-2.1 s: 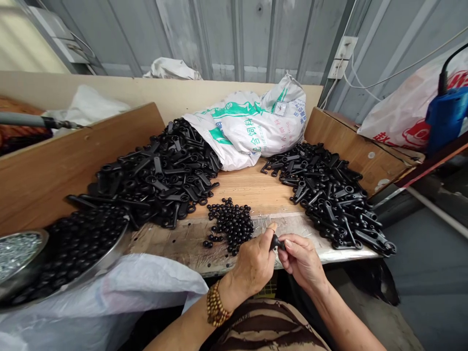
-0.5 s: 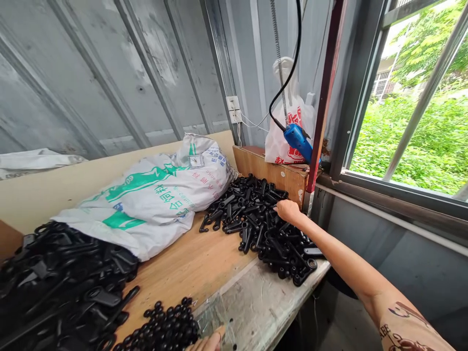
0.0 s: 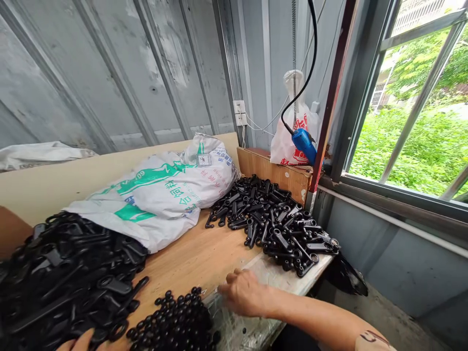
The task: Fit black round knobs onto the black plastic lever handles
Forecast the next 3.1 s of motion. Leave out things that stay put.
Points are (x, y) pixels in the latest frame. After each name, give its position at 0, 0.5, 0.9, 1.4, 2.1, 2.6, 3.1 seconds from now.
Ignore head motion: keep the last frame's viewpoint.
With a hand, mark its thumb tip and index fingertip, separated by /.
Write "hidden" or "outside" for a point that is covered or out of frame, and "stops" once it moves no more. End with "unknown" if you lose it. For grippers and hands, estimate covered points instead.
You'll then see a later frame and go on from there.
black plastic lever handle: hidden hidden outside outside outside outside (219, 323)
black round knob: hidden hidden hidden hidden hidden (207, 323) (234, 311)
right hand: (228, 307)/(227, 297) (220, 311)/(216, 312) (214, 294)/(215, 296) (200, 293)/(206, 295) (213, 298)/(211, 301) (207, 328)/(206, 319) (237, 308)/(233, 307)

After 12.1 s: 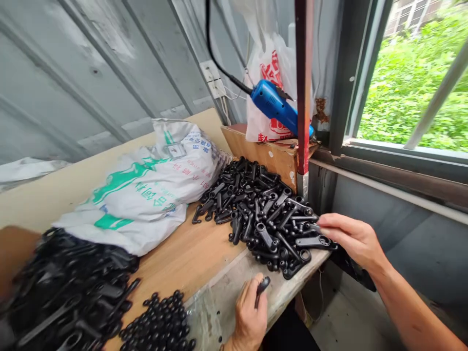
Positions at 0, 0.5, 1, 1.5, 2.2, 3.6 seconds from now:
black plastic lever handle: (261, 289) outside hidden outside outside outside

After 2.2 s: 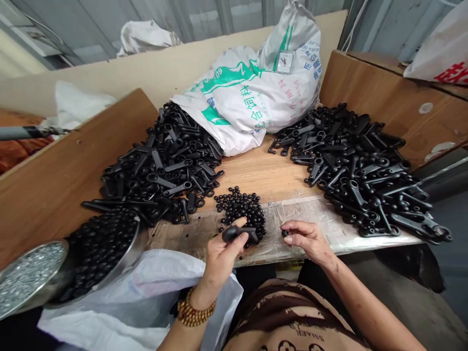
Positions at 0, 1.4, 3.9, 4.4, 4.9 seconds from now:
black plastic lever handle: (241, 234) (275, 242) hidden hidden hidden
left hand: (245, 235)/(244, 221) (282, 249)/(286, 243) unknown
right hand: (288, 241)/(284, 233) (289, 238)/(284, 235) (439, 238)/(421, 232) (408, 226)/(398, 220) (419, 238)/(413, 230)

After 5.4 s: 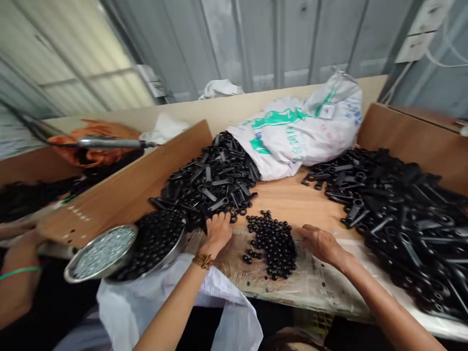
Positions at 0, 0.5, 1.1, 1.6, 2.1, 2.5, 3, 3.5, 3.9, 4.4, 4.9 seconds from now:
black plastic lever handle: hidden hidden (249, 218) (295, 210) (291, 216) (286, 211) (300, 216) (289, 213) (294, 219) (297, 222) (297, 222)
black round knob: hidden hidden hidden (309, 211) (307, 212) (307, 215) (307, 217) (310, 210) (303, 213) (304, 215) (302, 219)
left hand: (228, 225)/(229, 219) (231, 216)/(234, 211) (257, 213)/(256, 212) (301, 212)/(299, 214) (297, 220)/(296, 224) (290, 212)/(285, 222) (295, 221)/(304, 215) (298, 223)/(296, 215) (298, 226)/(302, 224) (299, 221)/(299, 227) (301, 224)/(297, 224)
right hand: (308, 241)/(297, 236) (293, 237)/(290, 239) (292, 239)/(291, 242) (311, 215)/(308, 211) (308, 216)/(306, 211) (309, 216)/(305, 214) (309, 218)/(306, 215) (314, 211)/(311, 208) (307, 213)/(302, 212) (306, 214)/(303, 217) (307, 211)/(305, 218)

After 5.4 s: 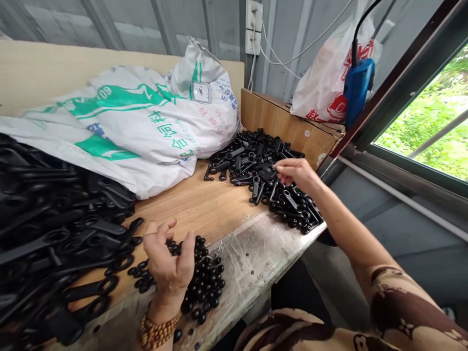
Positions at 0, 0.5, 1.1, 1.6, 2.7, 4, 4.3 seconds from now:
left hand: (194, 234)/(162, 219) (189, 230)/(178, 223) (172, 233)/(160, 225) (57, 268)/(67, 254) (60, 291)/(81, 265) (185, 240)/(189, 244) (181, 237)/(187, 247)
right hand: (276, 169)/(275, 169) (307, 168)/(303, 166) (310, 173)/(308, 170) (216, 247)/(204, 251) (208, 243)/(201, 242) (206, 238)/(204, 234) (206, 234)/(200, 231)

